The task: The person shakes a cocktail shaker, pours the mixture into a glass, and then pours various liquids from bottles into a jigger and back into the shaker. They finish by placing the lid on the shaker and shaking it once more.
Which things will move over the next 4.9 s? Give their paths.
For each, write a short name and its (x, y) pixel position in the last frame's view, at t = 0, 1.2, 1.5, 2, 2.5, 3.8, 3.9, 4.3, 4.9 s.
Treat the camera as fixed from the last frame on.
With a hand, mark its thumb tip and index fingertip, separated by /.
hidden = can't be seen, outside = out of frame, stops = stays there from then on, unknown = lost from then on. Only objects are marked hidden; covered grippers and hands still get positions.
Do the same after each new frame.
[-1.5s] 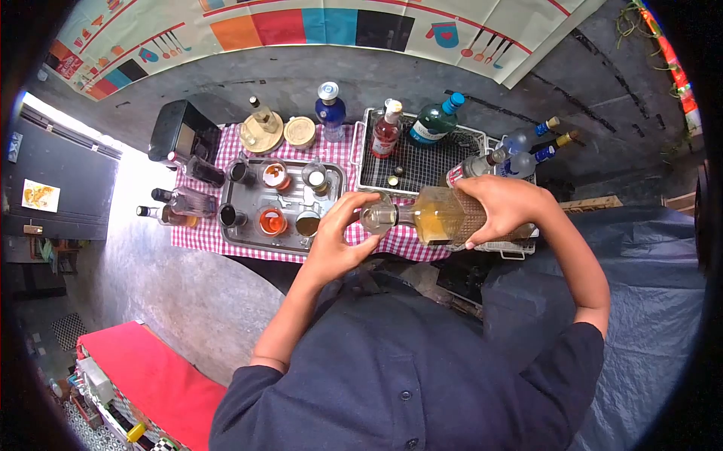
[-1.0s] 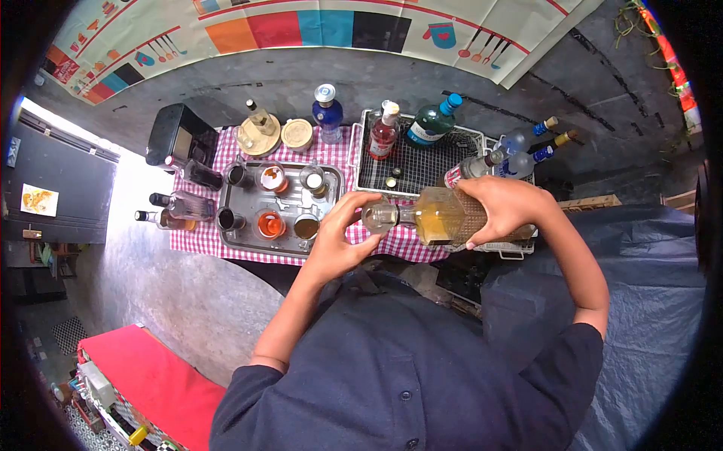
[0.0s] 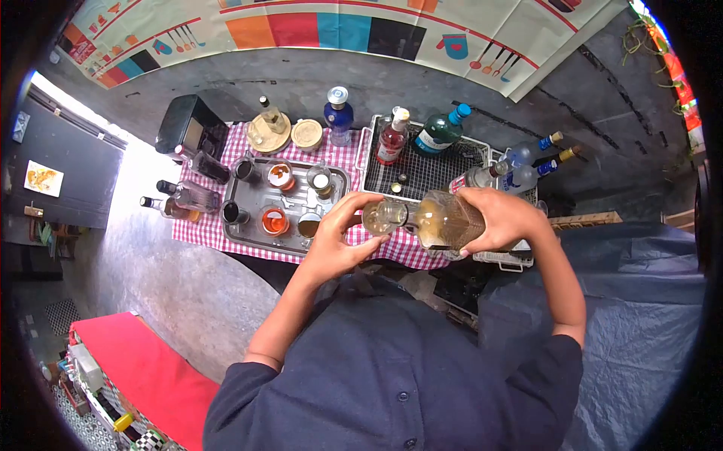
square glass rum bottle: (445, 220) (437, 161) (442, 165) stops
clear measuring shot glass: (380, 216) (364, 228) (377, 229) (377, 226) (375, 217) (378, 214) (378, 214) (360, 212) (340, 205)
left hand: (384, 238)/(383, 199) (377, 240)/(365, 214) (388, 241)/(379, 217) (387, 237)/(379, 216) (384, 225)/(372, 211) (386, 224)/(375, 203) (385, 224)/(375, 202) (371, 222)/(360, 198) (352, 218)/(342, 194)
right hand: (466, 255)/(465, 207) (419, 173)/(436, 158) (425, 182)/(444, 158) (449, 231)/(465, 207) (427, 258)/(452, 221) (451, 183)/(475, 151) (443, 177)/(468, 145) (422, 182)/(449, 160) (422, 181)/(442, 165)

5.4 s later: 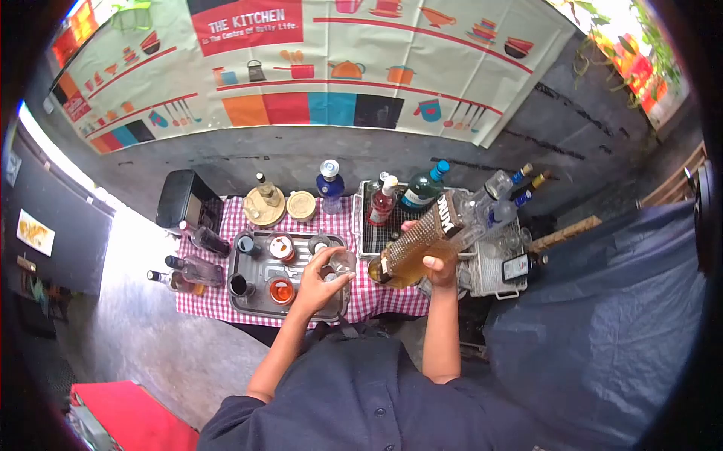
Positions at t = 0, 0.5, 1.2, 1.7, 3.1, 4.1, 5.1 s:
square glass rum bottle: (427, 239) (392, 237) (414, 267) (423, 271) (429, 271) (427, 267) (430, 240)
clear measuring shot glass: (341, 263) (327, 262) (340, 271) (354, 276) (366, 279) (365, 275) (377, 268)
left hand: (353, 278)/(346, 251) (337, 278)/(331, 248) (348, 288)/(342, 256) (364, 290)/(358, 259) (374, 294)/(367, 263) (374, 291)/(366, 260) (390, 285)/(379, 253)
right hand: (421, 259)/(422, 219) (391, 279)/(399, 231) (440, 292)/(434, 253) (452, 291)/(440, 256) (460, 287)/(448, 254) (462, 282)/(449, 247) (431, 268)/(435, 233)

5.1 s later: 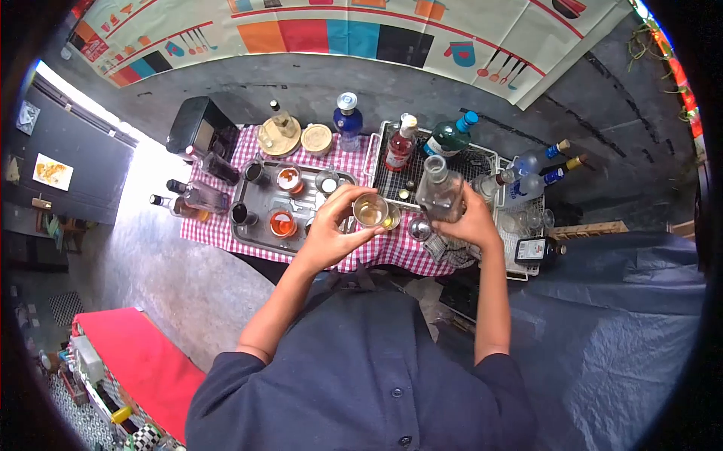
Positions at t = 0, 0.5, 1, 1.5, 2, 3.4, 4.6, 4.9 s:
square glass rum bottle: (439, 192) (437, 163) (436, 167) (445, 180) stops
clear measuring shot glass: (369, 210) (366, 223) (379, 223) (397, 220) (391, 226) (388, 213) (341, 197) (338, 197)
left hand: (380, 233)/(375, 194) (380, 241)/(369, 208) (392, 240)/(381, 209) (412, 235)/(399, 206) (399, 238)/(391, 217) (398, 221)/(386, 205) (351, 212)/(347, 187) (349, 211)/(343, 187)
right hand: (435, 224)/(448, 186) (425, 185)/(442, 162) (422, 187)/(437, 166) (433, 200)/(452, 174) (456, 249)/(476, 220) (438, 255)/(459, 230) (435, 187)/(461, 156) (433, 185)/(459, 161)

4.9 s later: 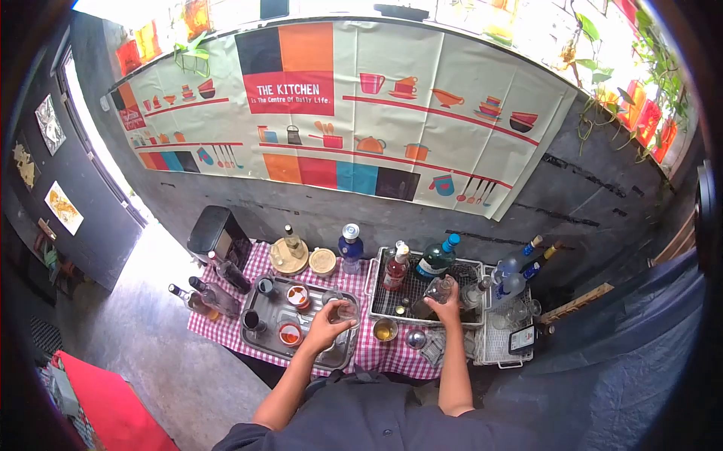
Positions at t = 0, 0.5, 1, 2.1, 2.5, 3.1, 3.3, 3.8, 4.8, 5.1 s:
square glass rum bottle: (435, 297) (435, 294) (436, 288) (337, 290) (333, 298) (335, 301) (338, 303) (348, 306) (427, 282) (427, 279)
clear measuring shot glass: (345, 312) (356, 319) (355, 320) (279, 282) (275, 281) (284, 287) (287, 288) (298, 294) (364, 321) (371, 330)
left hand: (354, 323)/(349, 304) (367, 327)/(359, 308) (365, 330)/(356, 311) (283, 299)/(282, 268) (279, 296)/(278, 266) (288, 304)/(290, 273) (290, 306)/(292, 275) (299, 310)/(303, 280) (369, 334)/(367, 310) (381, 337)/(370, 321)
right hand: (425, 299)/(446, 276) (420, 307)/(445, 287) (422, 299)/(439, 284) (343, 324)/(352, 280) (351, 329)/(357, 288) (356, 329)/(362, 295) (361, 330)/(368, 297) (372, 333)/(377, 298) (420, 301)/(433, 273) (419, 296)/(433, 273)

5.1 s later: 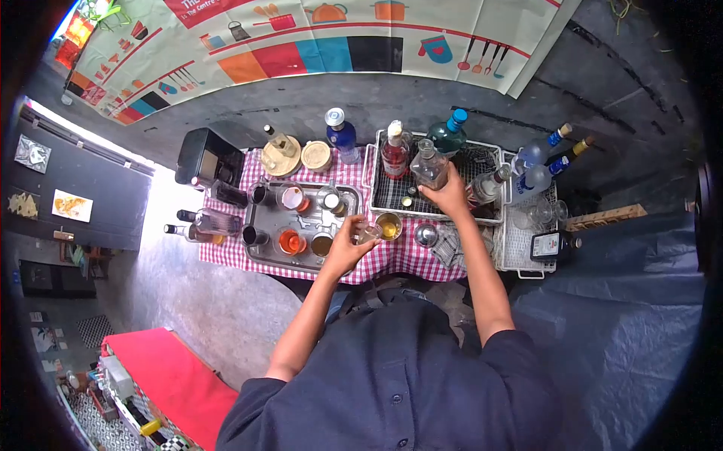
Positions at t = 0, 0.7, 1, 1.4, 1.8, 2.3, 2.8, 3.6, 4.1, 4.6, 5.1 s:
square glass rum bottle: (429, 167) (441, 182) (442, 186) stops
clear measuring shot glass: (366, 232) (381, 228) (386, 227) (386, 221) (380, 226) (428, 238) (430, 235) hidden hidden hidden hidden
steel cocktail shaker cup: (389, 227) (389, 227) (389, 227) (389, 227) (389, 227) (389, 227) (389, 227) (386, 230) (380, 238) (298, 239) (231, 249)
steel cocktail shaker lid: (426, 235) (426, 235) (426, 235) (426, 235) (423, 233) (461, 252) (462, 246) (406, 225) (389, 226) (333, 221) (273, 224)
left hand: (378, 240)/(365, 220) (391, 237)/(378, 223) (397, 234)/(381, 219) (395, 230)/(383, 213) (386, 236)/(376, 215) (429, 249)/(428, 226) (431, 243)/(427, 219) (398, 240)/(382, 222) (393, 251)/(375, 221) (318, 260)/(299, 212) (248, 276)/(250, 219)
right hand: (421, 187)/(438, 159) (430, 197)/(449, 175) (435, 207)/(456, 181) (436, 237)/(447, 219) (422, 240)/(429, 225) (465, 256)/(475, 247) (468, 253)/(476, 243) (407, 229)/(414, 215) (387, 231)/(394, 211) (292, 257)/(300, 206) (220, 255)/(215, 212)

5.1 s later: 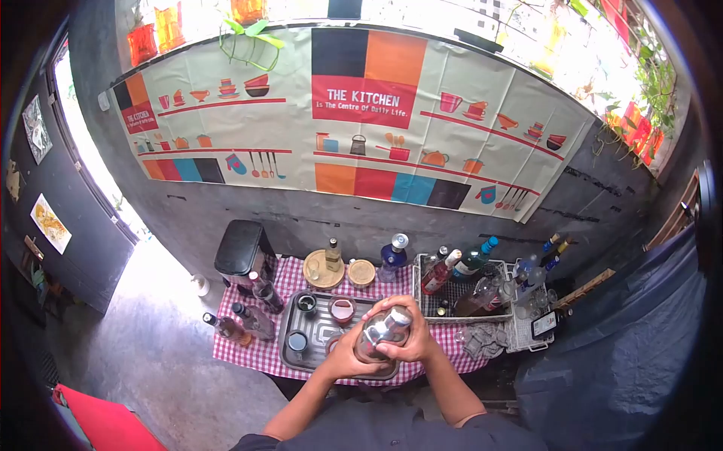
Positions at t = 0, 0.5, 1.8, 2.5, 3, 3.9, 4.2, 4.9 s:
steel cocktail shaker cup: (372, 344) (339, 342) (352, 341) (359, 345) (367, 334) (384, 343) (376, 343) (381, 345)
steel cocktail shaker lid: (391, 324) (363, 322) (376, 307) (386, 313) (379, 304) (396, 325) (391, 324) (406, 324)
left hand: (388, 366)/(379, 318) (355, 365)/(351, 316) (340, 343)/(379, 328) (365, 356)/(376, 319) (363, 321)/(374, 329) (379, 326)/(393, 333) (370, 323)/(390, 329) (368, 334)/(387, 339)
right hand: (378, 346)/(384, 307) (345, 346)/(355, 305) (366, 335)/(367, 286) (373, 337)/(379, 296) (379, 313)/(387, 284) (406, 320)/(405, 310) (374, 334)/(396, 308) (401, 328)/(415, 315)

